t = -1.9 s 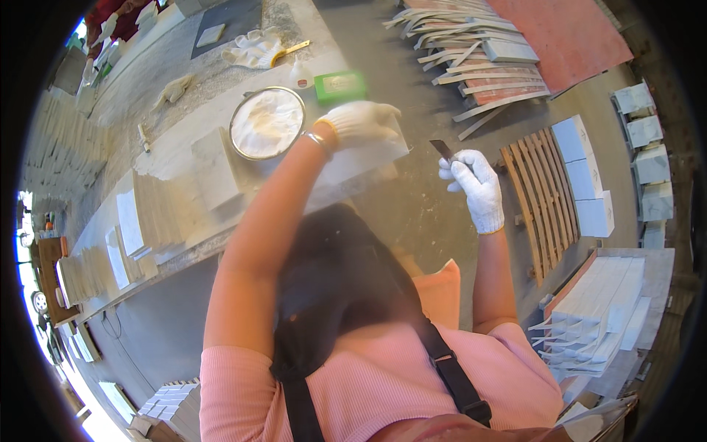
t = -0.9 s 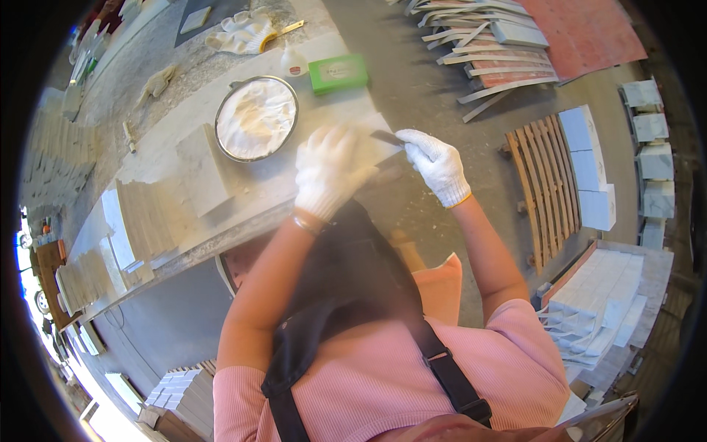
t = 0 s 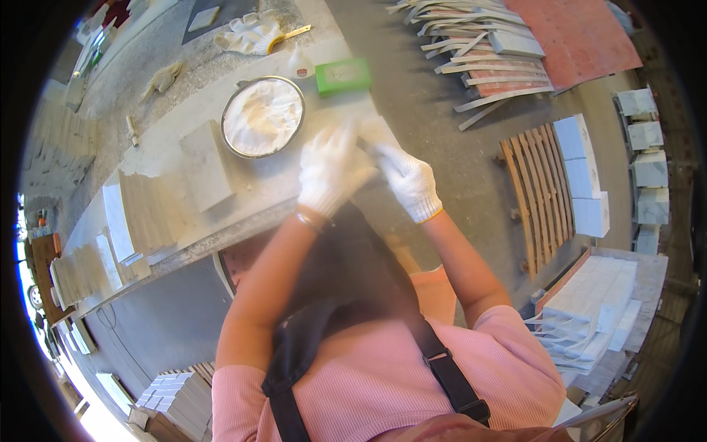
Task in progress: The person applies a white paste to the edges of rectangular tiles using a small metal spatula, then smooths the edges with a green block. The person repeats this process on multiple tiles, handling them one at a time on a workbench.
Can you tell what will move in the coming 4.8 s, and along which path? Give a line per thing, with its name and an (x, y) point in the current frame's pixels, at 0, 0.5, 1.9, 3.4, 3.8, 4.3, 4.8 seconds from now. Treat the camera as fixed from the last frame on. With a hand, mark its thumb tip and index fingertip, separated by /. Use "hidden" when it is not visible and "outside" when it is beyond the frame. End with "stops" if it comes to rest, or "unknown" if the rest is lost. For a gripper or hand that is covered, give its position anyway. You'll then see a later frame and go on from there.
white rectangular marble tile: (362, 146) (367, 142) (358, 146) (297, 228) (316, 198) (352, 158) (328, 136)
small metal spatula: (372, 150) (426, 143) (442, 220) (291, 113) (298, 117) stops
green sanding block: (342, 76) (342, 76) (342, 76) (342, 76) (350, 77) (409, 85) (447, 184)
left hand: (370, 169)/(355, 121) (384, 164)/(361, 111) (363, 161)/(351, 123) (279, 229)/(299, 209) (314, 193)/(322, 179) (358, 152)/(351, 144) (340, 131)/(341, 116)
right hand: (384, 162)/(378, 149) (432, 170)/(431, 140) (435, 242)/(432, 214) (317, 104)/(322, 89) (365, 94)/(359, 53) (410, 97)/(416, 75) (453, 198)/(448, 182)

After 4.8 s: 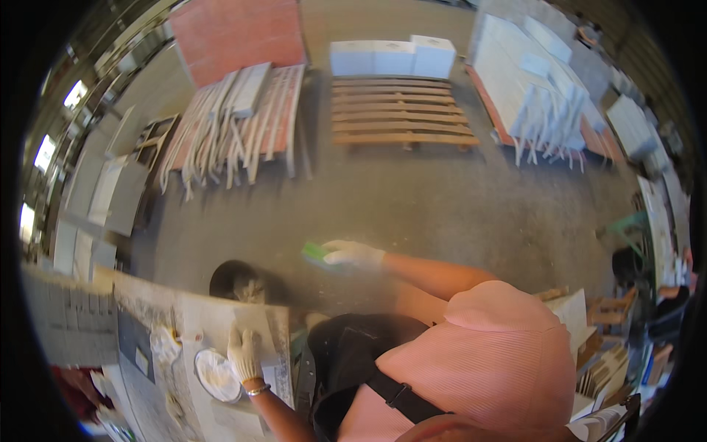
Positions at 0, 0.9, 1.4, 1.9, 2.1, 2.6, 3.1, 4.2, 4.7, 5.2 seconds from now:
white rectangular marble tile: (250, 337) (254, 332) (258, 334) (264, 329) (265, 330) (268, 330) (268, 329) (269, 326) (269, 327) (269, 320)
green sanding block: (319, 255) (298, 271) (285, 280) (297, 269) (280, 274) (265, 288) (267, 275) (268, 270) (263, 278) (265, 265)
left hand: (247, 330)/(239, 320) (269, 334)/(241, 323) (272, 343)/(246, 325) (281, 336)/(255, 324) (282, 335)/(257, 323) (285, 335)/(262, 323) (285, 332)/(261, 321) (283, 328)/(263, 321) (286, 329)/(265, 322) (284, 325)/(263, 315)
right hand: (327, 259)/(320, 251) (307, 275)/(294, 260) (294, 282)/(274, 273) (298, 265)/(286, 257) (279, 275)/(268, 259) (268, 295)/(254, 274) (270, 286)/(256, 267) (271, 282)/(257, 264) (266, 285)/(253, 269) (266, 274)/(253, 260)

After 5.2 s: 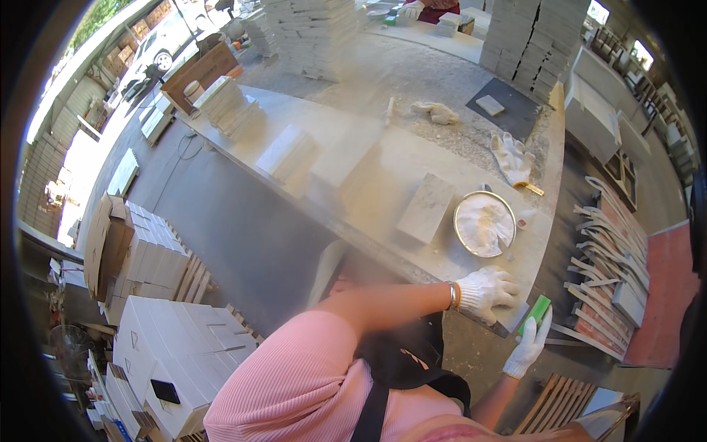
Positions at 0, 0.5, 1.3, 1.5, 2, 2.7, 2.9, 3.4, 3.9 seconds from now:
green sanding block: (535, 316) (528, 313) (529, 316) (528, 317) (531, 331) (520, 329) stops
left hand: (492, 320)/(509, 305) (490, 319)/(509, 302) (486, 316)/(507, 299) (487, 316)/(506, 300) (498, 302)/(513, 293) (511, 305)/(529, 287) stops
right hand: (531, 318)/(544, 306) (525, 318)/(537, 306) (522, 316)/(534, 305) (527, 320)/(538, 312) (537, 337)/(541, 320) (521, 332)/(533, 315) stops

